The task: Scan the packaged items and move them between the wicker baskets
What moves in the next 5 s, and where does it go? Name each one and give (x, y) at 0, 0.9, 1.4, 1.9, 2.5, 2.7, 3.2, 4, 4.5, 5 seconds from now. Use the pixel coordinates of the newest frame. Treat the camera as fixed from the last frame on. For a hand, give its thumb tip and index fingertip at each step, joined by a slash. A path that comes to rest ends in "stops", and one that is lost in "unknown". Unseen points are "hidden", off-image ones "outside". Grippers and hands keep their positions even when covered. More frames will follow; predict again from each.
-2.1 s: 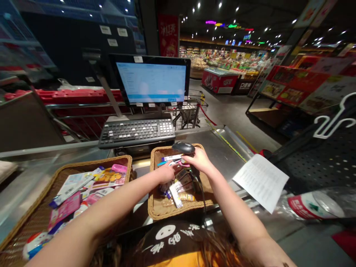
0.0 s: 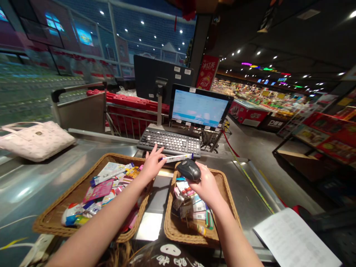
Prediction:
black barcode scanner: (189, 170) (164, 177) (154, 180) (173, 174) (217, 177) (222, 176) (225, 175) (220, 172) (203, 164) (181, 158)
long white and blue stick pack: (179, 157) (150, 167) (132, 188) hidden hidden hidden hidden hidden hidden (134, 189)
flat white packet with red edge: hidden hidden hidden hidden hidden hidden hidden (195, 172) (178, 161) (159, 146)
left hand: (166, 159)/(167, 161) (133, 170)/(135, 172) (112, 192)/(111, 197) (134, 187)/(138, 186) (186, 186)/(192, 181) (189, 185)/(194, 183) (188, 201)/(198, 191) (186, 176)/(195, 163) (168, 162)/(177, 152) (151, 151)/(158, 136)
right hand: (191, 179)/(188, 166) (166, 188)/(162, 180) (156, 191)/(152, 179) (171, 185)/(173, 168) (213, 184)/(216, 172) (218, 185)/(221, 172) (224, 184)/(224, 171) (217, 181)/(221, 169) (204, 175)/(202, 164) (184, 170)/(180, 158)

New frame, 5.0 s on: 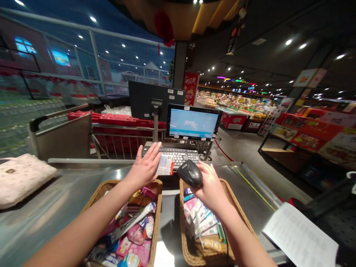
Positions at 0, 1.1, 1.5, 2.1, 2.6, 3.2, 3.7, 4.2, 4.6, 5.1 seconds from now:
black barcode scanner: (190, 174) (175, 184) (166, 191) (153, 214) (179, 204) (233, 189) (233, 188) (224, 191) (210, 193) (204, 199)
flat white packet with red edge: (165, 165) (149, 181) (138, 201) (129, 231) (133, 237) stops
orange candy tube: hidden hidden hidden hidden hidden hidden hidden (201, 185) (190, 184) (185, 177)
left hand: (158, 172)/(163, 155) (141, 189)/(146, 171) (129, 211)/(135, 189) (119, 251)/(130, 213) (159, 211)/(160, 191) (213, 199)/(215, 197) (215, 195)/(217, 189) (197, 188)/(196, 185) (183, 190)/(184, 184) (175, 182)/(178, 177)
right hand: (195, 186)/(190, 174) (181, 196)/(175, 185) (173, 203)/(166, 194) (162, 224)/(153, 214) (186, 215)/(178, 202) (236, 200)/(232, 190) (238, 199)/(233, 188) (228, 201)/(223, 188) (216, 204)/(210, 187) (210, 211)/(203, 194)

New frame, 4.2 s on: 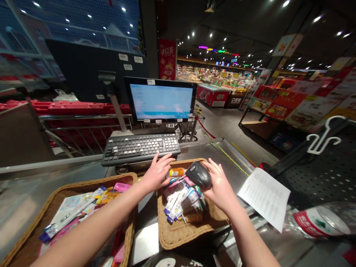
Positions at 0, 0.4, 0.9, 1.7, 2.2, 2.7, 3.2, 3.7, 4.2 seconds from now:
black barcode scanner: (199, 175) (182, 182) (173, 192) (172, 196) (162, 200) (144, 207) (120, 218) (89, 248) outside
orange candy tube: (176, 172) (160, 177) (152, 171) (144, 170) (130, 176) (108, 185) (81, 209) (58, 250) outside
left hand: (171, 177)/(171, 173) (152, 185)/(153, 177) (141, 178)/(144, 172) (134, 178)/(136, 171) (118, 185)/(121, 177) (94, 196)/(99, 188) (67, 223)/(73, 212) (38, 265)/(53, 244) outside/(54, 263)
right hand: (202, 185)/(198, 172) (188, 192)/(181, 176) (179, 203)/(172, 187) (179, 207)/(170, 191) (167, 211)/(161, 193) (151, 219)/(142, 203) (129, 231)/(118, 217) (100, 260)/(88, 244) outside

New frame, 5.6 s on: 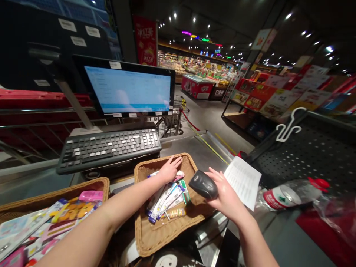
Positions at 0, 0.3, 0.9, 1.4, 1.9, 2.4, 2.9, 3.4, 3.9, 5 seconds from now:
black barcode scanner: (204, 185) (203, 180) (198, 176) (199, 178) (141, 224) (113, 204) (106, 205) (105, 213) (104, 221) (142, 202)
small white and pink wrapped candy: (179, 175) (179, 175) (180, 175) (180, 175) (123, 199) (86, 204) (89, 190) (93, 191) (58, 209) hidden
left hand: (177, 175)/(177, 173) (181, 181)/(177, 178) (182, 176)/(177, 175) (177, 179)/(177, 172) (116, 204)/(119, 194) (87, 207)/(90, 196) (91, 192)/(94, 181) (92, 193)/(92, 184) (60, 211)/(61, 201) (105, 216)/(108, 204)
right hand: (209, 197)/(200, 178) (207, 191)/(199, 174) (201, 186)/(194, 171) (202, 188)/(196, 174) (151, 239)/(141, 215) (120, 224)/(113, 207) (117, 223)/(106, 210) unknown

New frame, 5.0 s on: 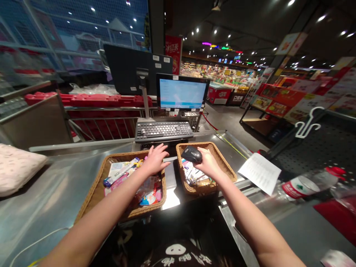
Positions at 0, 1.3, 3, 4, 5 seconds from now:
black barcode scanner: (192, 154) (217, 152) (191, 147) (175, 151) (195, 146)
small silvery candy pack: hidden (188, 170) (175, 140) (142, 152) hidden
left hand: (168, 162)/(169, 157) (196, 157)/(195, 159) (171, 136)/(173, 137) (134, 147)/(139, 147) (169, 155)/(167, 150)
right hand: (195, 163)/(192, 157) (218, 160)/(219, 156) (194, 156)/(190, 147) (181, 160)/(175, 153) (199, 154)/(195, 147)

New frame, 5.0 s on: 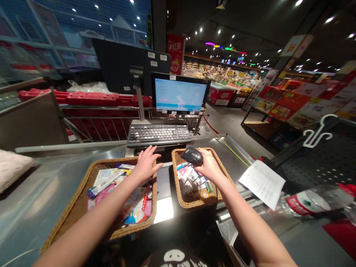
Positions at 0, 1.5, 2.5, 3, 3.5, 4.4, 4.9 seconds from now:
black barcode scanner: (192, 156) (220, 155) (193, 149) (172, 153) (168, 156) (157, 161) (161, 163)
small pink packet: hidden (206, 163) (180, 145) (166, 141) (159, 142) (133, 165) (133, 175)
left hand: (162, 164)/(161, 158) (200, 169)/(200, 161) (175, 151)/(176, 141) (159, 148)/(161, 137) (153, 148)/(156, 138) (130, 171)/(133, 159) (135, 176)/(135, 162)
right hand: (195, 165)/(192, 157) (222, 163)/(221, 153) (195, 158)/(193, 149) (176, 163)/(173, 155) (172, 165)/(169, 158) (161, 171)/(158, 166) (163, 173)/(163, 170)

